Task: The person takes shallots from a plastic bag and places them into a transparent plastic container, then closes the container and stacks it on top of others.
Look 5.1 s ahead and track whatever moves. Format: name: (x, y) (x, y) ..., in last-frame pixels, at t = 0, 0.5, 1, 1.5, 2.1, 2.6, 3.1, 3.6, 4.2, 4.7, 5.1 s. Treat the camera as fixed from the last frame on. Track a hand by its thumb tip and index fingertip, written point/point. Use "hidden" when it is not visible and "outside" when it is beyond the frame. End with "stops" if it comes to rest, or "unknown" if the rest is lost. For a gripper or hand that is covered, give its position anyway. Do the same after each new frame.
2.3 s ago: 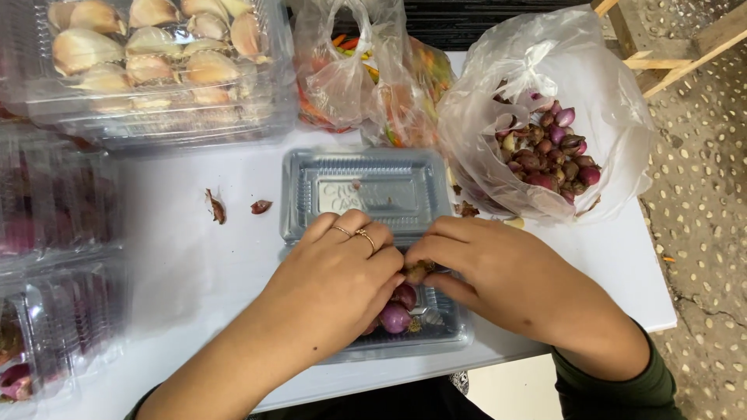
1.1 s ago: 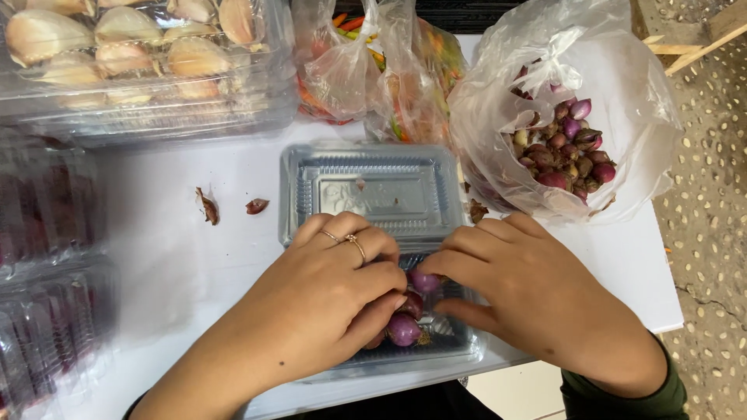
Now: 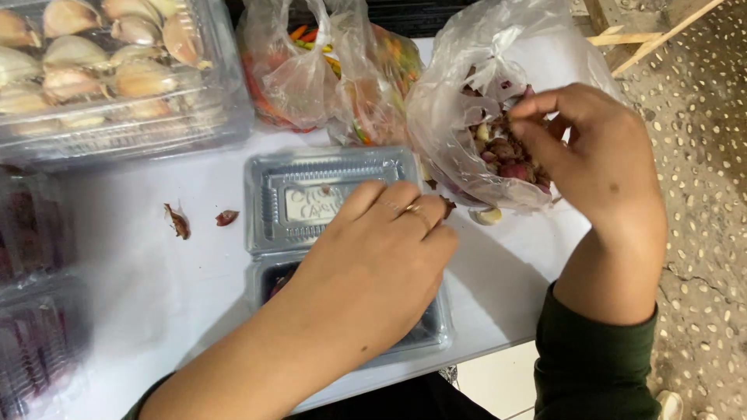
reddish-brown teardrop shallot: hidden hidden (525, 130) (413, 318) (414, 319) stops
left hand: (432, 257)/(431, 255) (466, 232)/(443, 221) (460, 244)/(448, 227) (386, 315)/(387, 289) (275, 202)/(256, 157) (261, 191)/(246, 148) (257, 223)/(272, 208) (309, 358)/(296, 251) (313, 362)/(294, 258) (303, 360)/(274, 256) (300, 361)/(258, 272)
right hand: (520, 124)/(513, 113) (495, 141)/(492, 139) (523, 149)/(512, 123) (414, 327)/(403, 321) (405, 187)/(394, 148) (417, 171)/(416, 129) (440, 220)/(404, 231) (417, 347)/(405, 238) (407, 337)/(413, 259) (412, 299)/(416, 264) (415, 286)/(420, 263)

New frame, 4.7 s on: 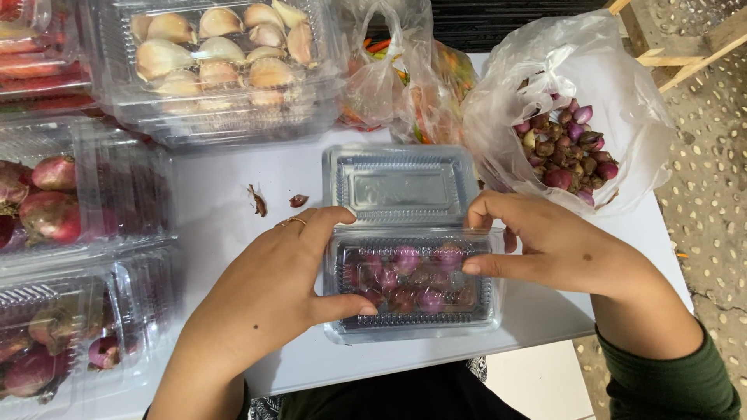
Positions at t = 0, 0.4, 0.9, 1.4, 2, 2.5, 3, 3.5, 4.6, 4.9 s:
clear plastic clamshell container: (414, 283) (417, 282) (422, 266) (263, 317) outside outside (6, 330) outside outside outside
purple shallot with tan tip: (449, 258) (451, 256) (456, 237) (323, 263) (14, 335) outside (37, 346) stops
reddish-brown teardrop shallot: (465, 296) (467, 295) (484, 292) (376, 348) (59, 396) (28, 395) (45, 390) stops
left hand: (373, 312)/(349, 224) (373, 310)/(337, 234) (362, 292)/(325, 214) outside outside unknown
right hand: (468, 268)/(472, 240) (472, 257)/(475, 240) (498, 221)/(473, 204) (388, 229)/(332, 208) outside/(45, 238) (44, 335)/(1, 253) (43, 243)/(22, 213) (41, 181)/(11, 71) outside outside

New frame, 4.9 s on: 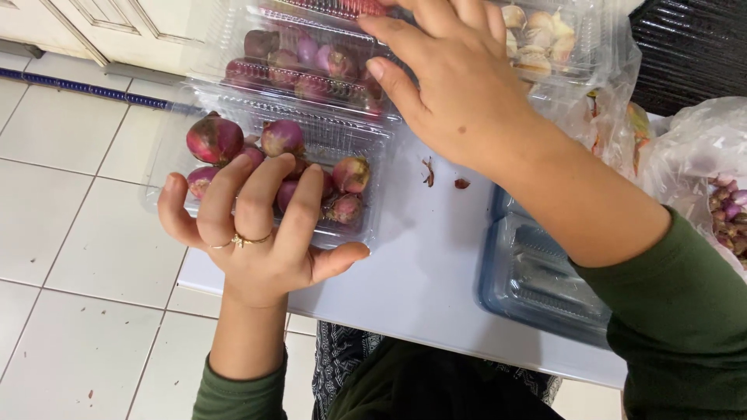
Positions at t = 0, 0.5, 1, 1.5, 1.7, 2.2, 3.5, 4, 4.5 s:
clear plastic clamshell container: (274, 170) (271, 181) (272, 191) (255, 197) (255, 197) (255, 197) hidden hidden hidden
translucent plastic bag of shallots: (706, 189) (706, 189) (706, 189) (706, 189) (706, 189) (706, 189) (706, 189) (683, 186) (706, 196)
left hand: (361, 255)/(314, 171) (338, 278)/(302, 190) (351, 293)/(306, 211) (517, 356)/(509, 310) (590, 270)/(590, 254) (605, 207)/(594, 199) (737, 267)/(738, 244) (673, 180)/(692, 140) (708, 145)/(730, 123)
right hand: (376, 63)/(363, 20) (387, 62)/(371, 41) (389, 66)/(374, 43) (519, 84)/(484, 68) (586, 164)/(561, 151) (615, 207)/(609, 191) (739, 192)/(743, 176) outside/(730, 176) (732, 163)/(702, 198)

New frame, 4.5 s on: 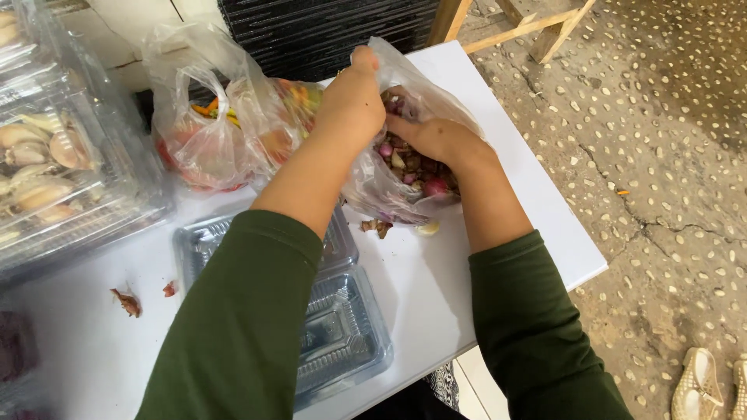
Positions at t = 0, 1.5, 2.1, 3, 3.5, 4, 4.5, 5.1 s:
handful of purple shallots: hidden (417, 136) (436, 97) (395, 125) hidden hidden hidden hidden
handful of red-purple shallots: hidden hidden hidden hidden hidden hidden (395, 137) (291, 227)
left hand: (362, 100)/(370, 66) (392, 137)/(395, 122) (404, 103)/(395, 110) (421, 81)/(395, 96) (392, 189)/(382, 180) (267, 248)/(294, 235) (275, 263)/(266, 237) (241, 228)/(246, 214)
right hand: (376, 114)/(411, 135) (395, 158)/(396, 140) (425, 108)/(430, 91) (419, 116)/(405, 80) (410, 136)/(415, 119) (381, 141)/(387, 122) (369, 176)/(356, 160) (329, 203)/(287, 194)

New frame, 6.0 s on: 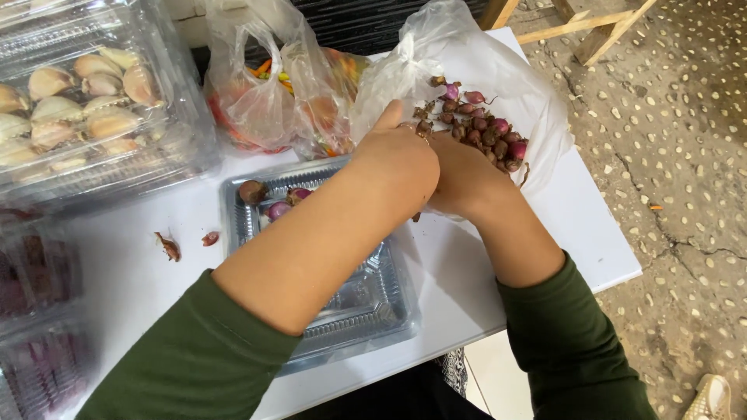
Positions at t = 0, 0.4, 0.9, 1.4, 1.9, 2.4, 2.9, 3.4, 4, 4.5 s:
large reddish-brown shallot: hidden (446, 147) (385, 200) (339, 209) (344, 206) (250, 296) (246, 295) (252, 288) stops
round dark red shallot: hidden hidden hidden (326, 220) (326, 220) (326, 220) (326, 220) (326, 220) (319, 219) (256, 326)
left hand: (394, 185)/(402, 187) (397, 188)/(403, 187) (278, 196)/(305, 180) (238, 219)/(259, 214) (209, 233)/(229, 232) (206, 238)/(213, 227) (230, 264)/(232, 228) (235, 273)/(240, 229) (251, 272)/(256, 263) (217, 262)/(242, 252)
right hand: (409, 189)/(401, 169) (446, 169)/(431, 145) (382, 229)/(373, 219) (360, 206)/(329, 193) (364, 235)/(330, 187) (244, 288)/(250, 284) (259, 294)/(244, 291) (305, 207)/(285, 200) (319, 237)/(296, 209) (254, 333)/(245, 327)

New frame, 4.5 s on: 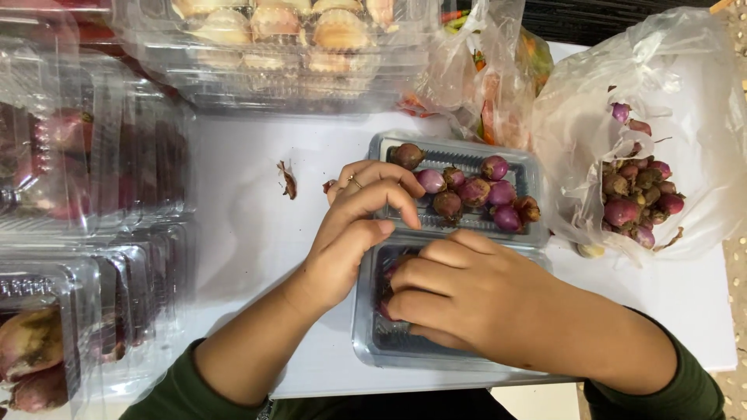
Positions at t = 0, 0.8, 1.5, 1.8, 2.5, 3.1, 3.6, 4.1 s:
purple and tan shallot: (474, 191) (476, 190) (434, 277) (436, 273) (443, 271) stops
orange-brown shallot: (528, 210) (528, 210) (528, 210) (527, 212) (541, 217) (418, 299) (433, 302) (433, 302)
small purple shallot: (507, 218) (507, 218) (507, 218) (507, 218) (507, 218) (507, 218) (497, 215) (469, 289)
left hand: (386, 231)/(414, 229) (392, 237)/(417, 232) (393, 239)/(418, 232) (395, 244)/(417, 237) (407, 278)/(441, 284) (401, 266)/(411, 266) (401, 271)/(419, 274) (408, 271)/(441, 276)
right hand: (402, 321)/(395, 311) (484, 214)/(477, 181) (443, 275)/(443, 272) (535, 225)/(523, 200) (533, 239)/(522, 212) (430, 316)/(433, 298) (510, 232)/(510, 201) (475, 294)/(486, 285)

